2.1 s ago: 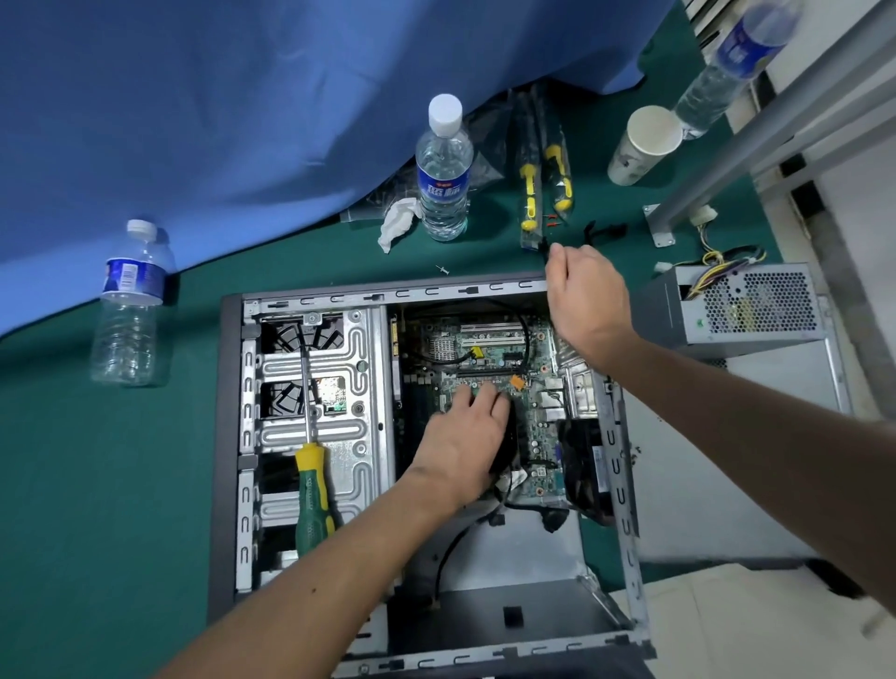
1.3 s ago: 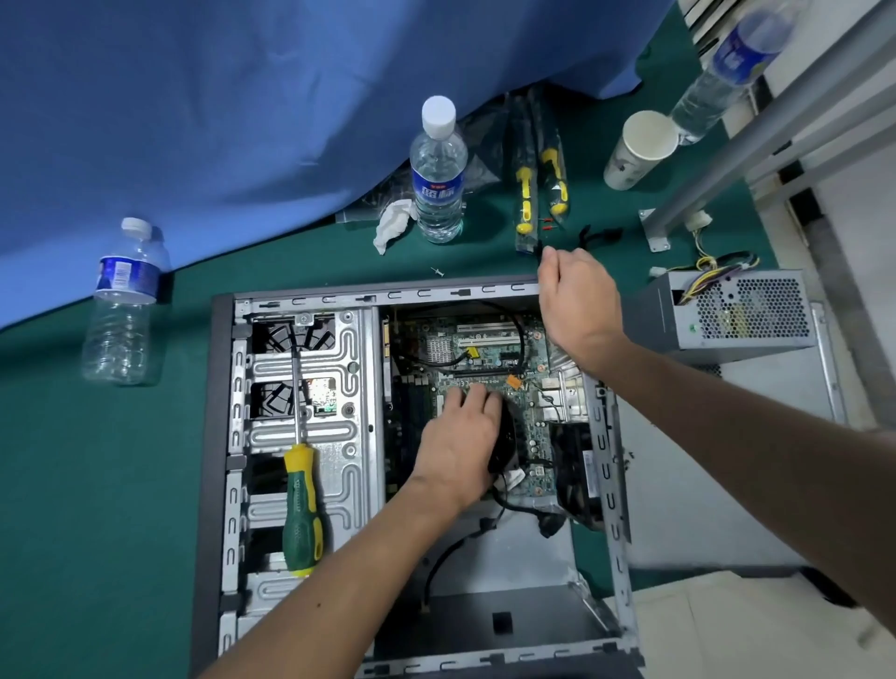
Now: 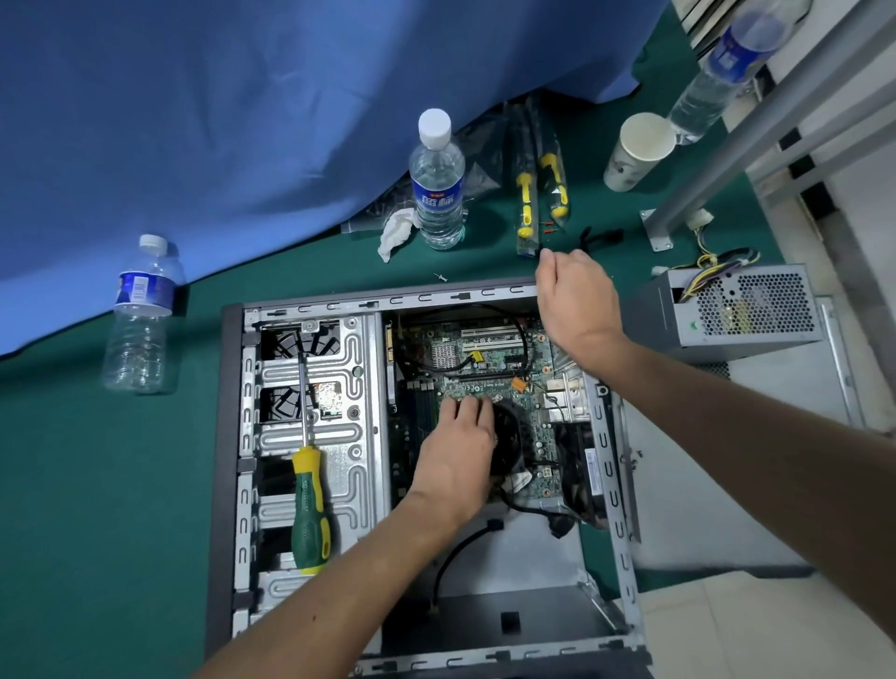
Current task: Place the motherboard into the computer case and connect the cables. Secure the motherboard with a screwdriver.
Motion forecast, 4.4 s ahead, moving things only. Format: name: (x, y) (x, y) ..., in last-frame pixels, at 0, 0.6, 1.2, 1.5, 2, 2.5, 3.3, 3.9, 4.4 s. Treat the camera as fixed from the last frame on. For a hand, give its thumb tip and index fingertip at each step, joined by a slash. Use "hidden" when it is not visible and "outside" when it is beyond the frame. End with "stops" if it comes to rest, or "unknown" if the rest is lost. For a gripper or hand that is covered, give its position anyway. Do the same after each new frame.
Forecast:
green and yellow screwdriver: (305, 462) (305, 462) (305, 462) (305, 462) (305, 462) (305, 462) (521, 451) (672, 458) (651, 450)
left hand: (488, 463)/(482, 388) (475, 462)/(483, 382) (482, 468)/(486, 394) (466, 405)/(464, 367) (518, 508)/(542, 478) (476, 488)/(484, 466) (557, 477)/(532, 449) (531, 510)/(534, 498) (528, 491)/(525, 493)
right hand: (551, 251)/(548, 287) (552, 250)/(551, 289) (552, 249)/(550, 287) (551, 249)/(549, 286) (551, 247)/(548, 284) (551, 244)/(547, 274) (525, 574)/(523, 499) (645, 492)/(651, 498) (626, 481)/(631, 483)

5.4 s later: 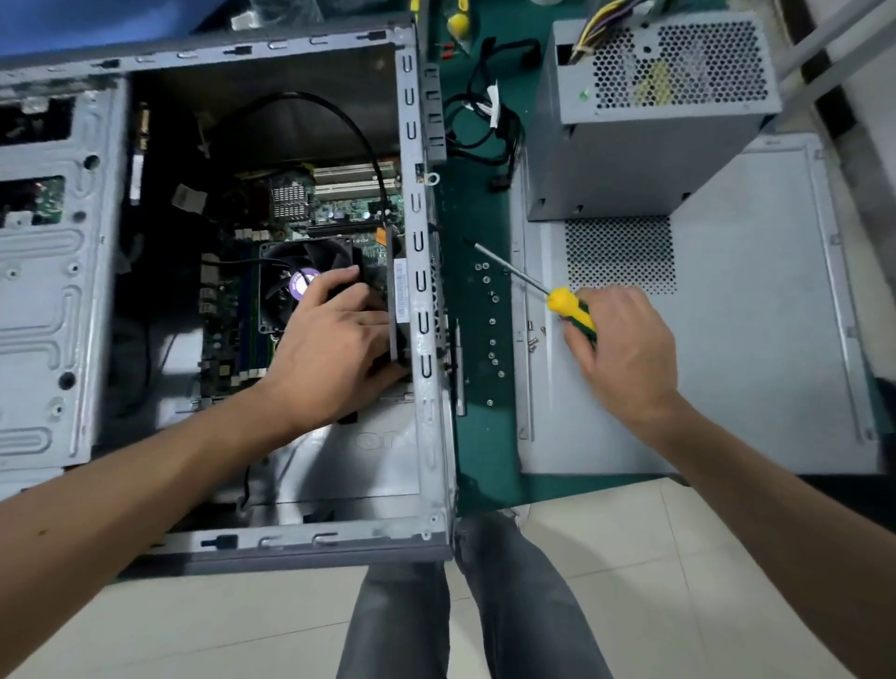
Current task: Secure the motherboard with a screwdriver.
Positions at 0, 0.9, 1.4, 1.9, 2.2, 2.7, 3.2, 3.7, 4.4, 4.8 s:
green and yellow screwdriver: (563, 301) (563, 298) (559, 295) (559, 292) (569, 290) (554, 295) (562, 294) (523, 288) (475, 289) (474, 285)
left hand: (408, 344)/(382, 352) (394, 322)/(372, 341) (388, 324)/(365, 343) (409, 345)/(392, 342) (411, 345)/(389, 340) (414, 346)/(390, 343) (411, 346)/(381, 339) (416, 349)/(397, 347) (414, 350)/(385, 348) (414, 343)/(395, 344)
right hand: (574, 311)/(586, 301) (577, 311)/(588, 308) (576, 311)/(588, 308) (575, 312)/(586, 303) (573, 309)/(586, 315) (544, 326)/(550, 330) (546, 322)/(552, 330) (487, 339)/(487, 339) (452, 323)/(455, 345) (449, 322)/(451, 343)

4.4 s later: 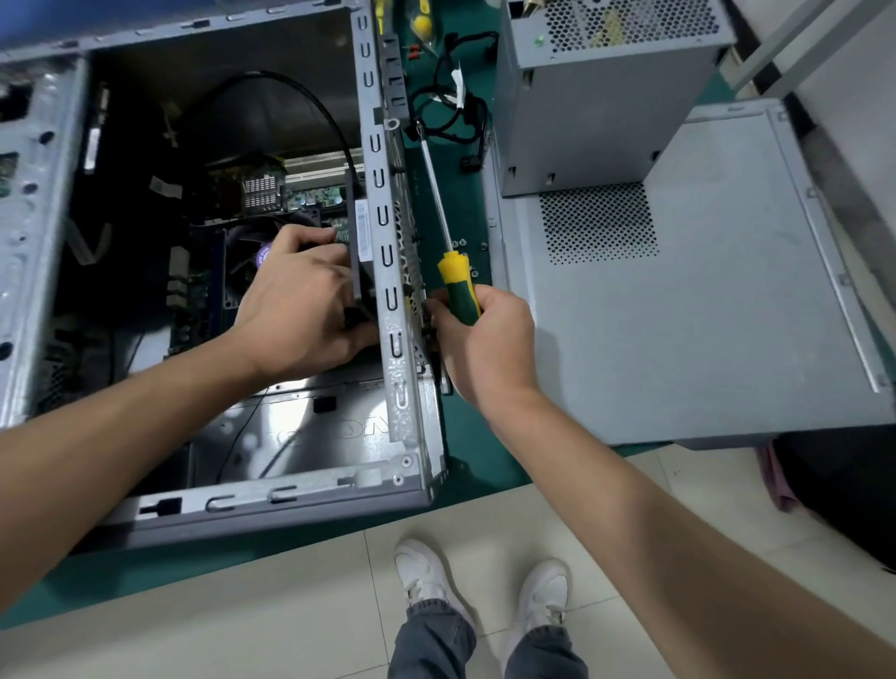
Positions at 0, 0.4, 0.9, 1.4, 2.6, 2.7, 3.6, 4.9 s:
green and yellow screwdriver: (454, 267) (451, 264) (458, 272) (459, 274) (457, 267) (455, 268) (459, 269) (509, 265)
left hand: (389, 317)/(359, 322) (388, 309)/(369, 316) (381, 307)/(358, 318) (390, 312)/(374, 321) (375, 296)/(353, 314) (375, 297)/(356, 313) (377, 304)/(356, 320) (379, 313)/(362, 322)
right hand: (430, 295)/(434, 319) (427, 294)/(430, 317) (427, 295)/(429, 314) (430, 296)/(431, 314) (431, 288)/(433, 311) (428, 288)/(429, 310) (427, 293)/(430, 312) (505, 303)/(502, 305)

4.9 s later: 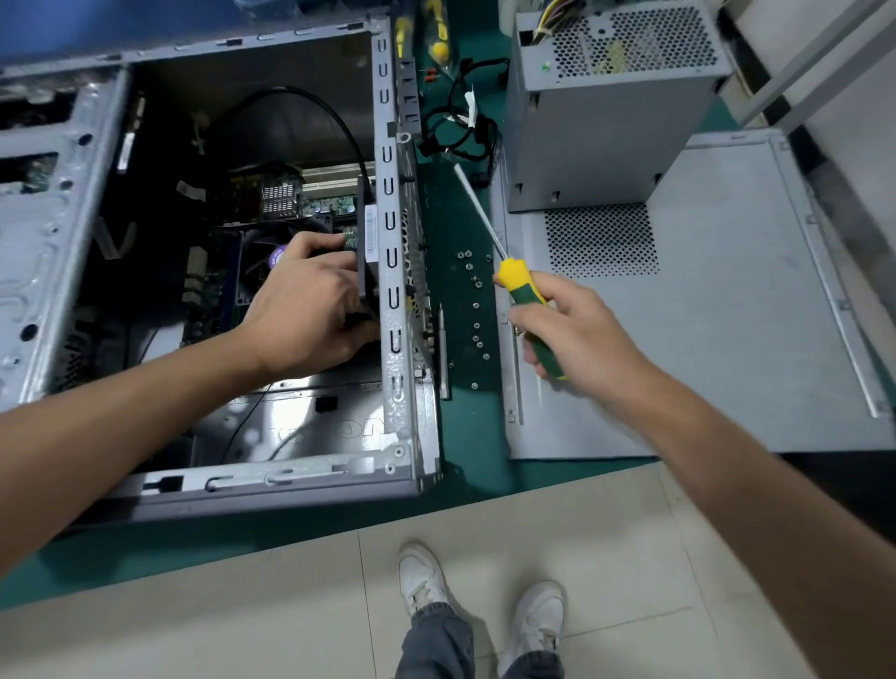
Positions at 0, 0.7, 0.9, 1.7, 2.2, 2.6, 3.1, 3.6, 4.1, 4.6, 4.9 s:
green and yellow screwdriver: (512, 274) (554, 303) (554, 308) (555, 311) (556, 315) (555, 312) (555, 311) (557, 310) (554, 311) (553, 305) (554, 292)
right hand: (508, 311)/(505, 313) (579, 271)/(578, 298) (580, 274)/(579, 302) (581, 278)/(581, 306) (582, 281)/(586, 310) (583, 278)/(583, 306) (583, 277)/(584, 307) (584, 276)/(585, 303) (582, 275)/(581, 304) (587, 295)/(584, 287) (600, 266)/(609, 264)

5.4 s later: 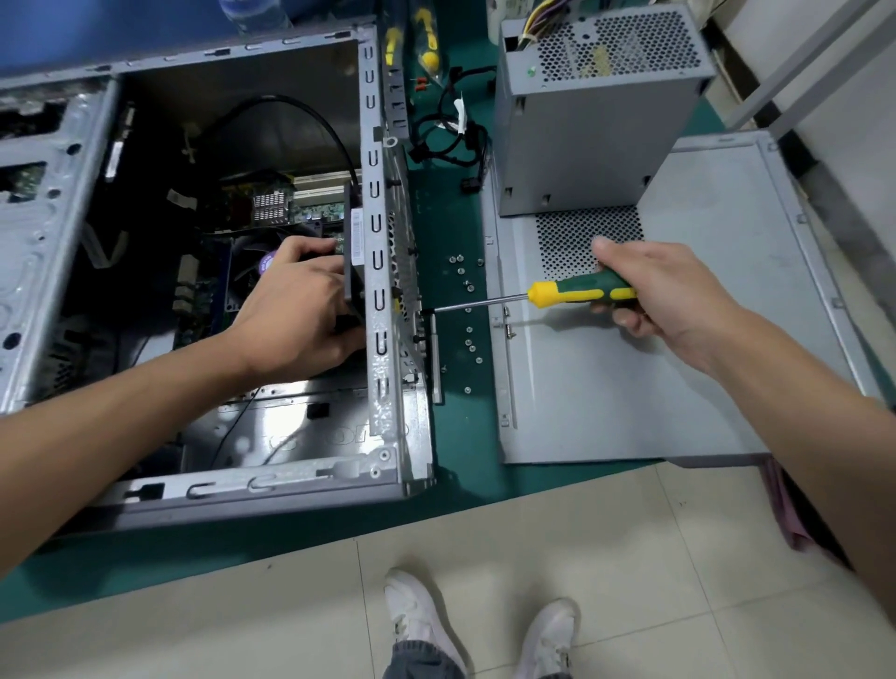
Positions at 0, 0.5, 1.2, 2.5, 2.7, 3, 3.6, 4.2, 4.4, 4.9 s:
green and yellow screwdriver: (543, 294) (545, 300) (544, 296) (543, 306) (542, 313) (544, 310) (545, 304) stops
right hand: (590, 249)/(600, 276) (604, 276)/(612, 277) (605, 263)/(615, 273) (592, 289)/(609, 286) (594, 278)/(601, 299) (592, 271)/(597, 301) (598, 267)/(607, 288) (602, 278)/(606, 272) (594, 262)/(593, 292) (598, 279)/(600, 282)

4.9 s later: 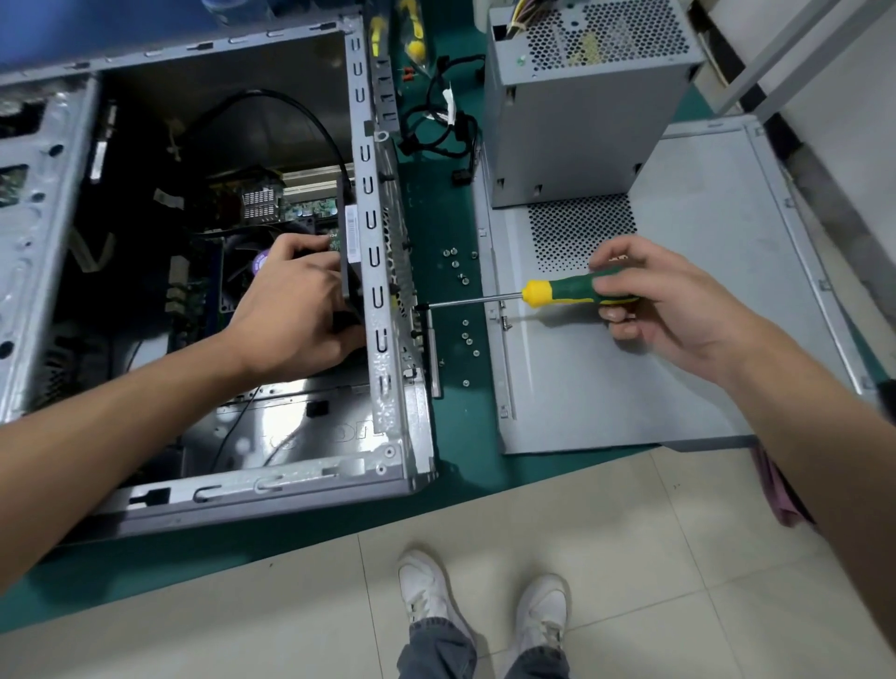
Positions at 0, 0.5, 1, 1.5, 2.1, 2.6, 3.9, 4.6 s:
green and yellow screwdriver: (538, 293) (536, 301) (536, 300) (537, 296) (537, 289) (537, 289) (561, 274) (515, 287)
left hand: (377, 316)/(365, 323) (376, 319)/(362, 327) (376, 318)/(363, 326) (376, 320)/(361, 329) (378, 319)/(360, 326) (378, 315)/(367, 327) (376, 318)/(368, 321) (377, 324)/(346, 326)
right hand: (590, 268)/(593, 271) (585, 259)/(588, 289) (591, 271)/(598, 274) (586, 254)/(593, 282) (594, 262)/(599, 258) (584, 248)/(592, 273) (608, 262)/(596, 289) (510, 326)/(513, 332)

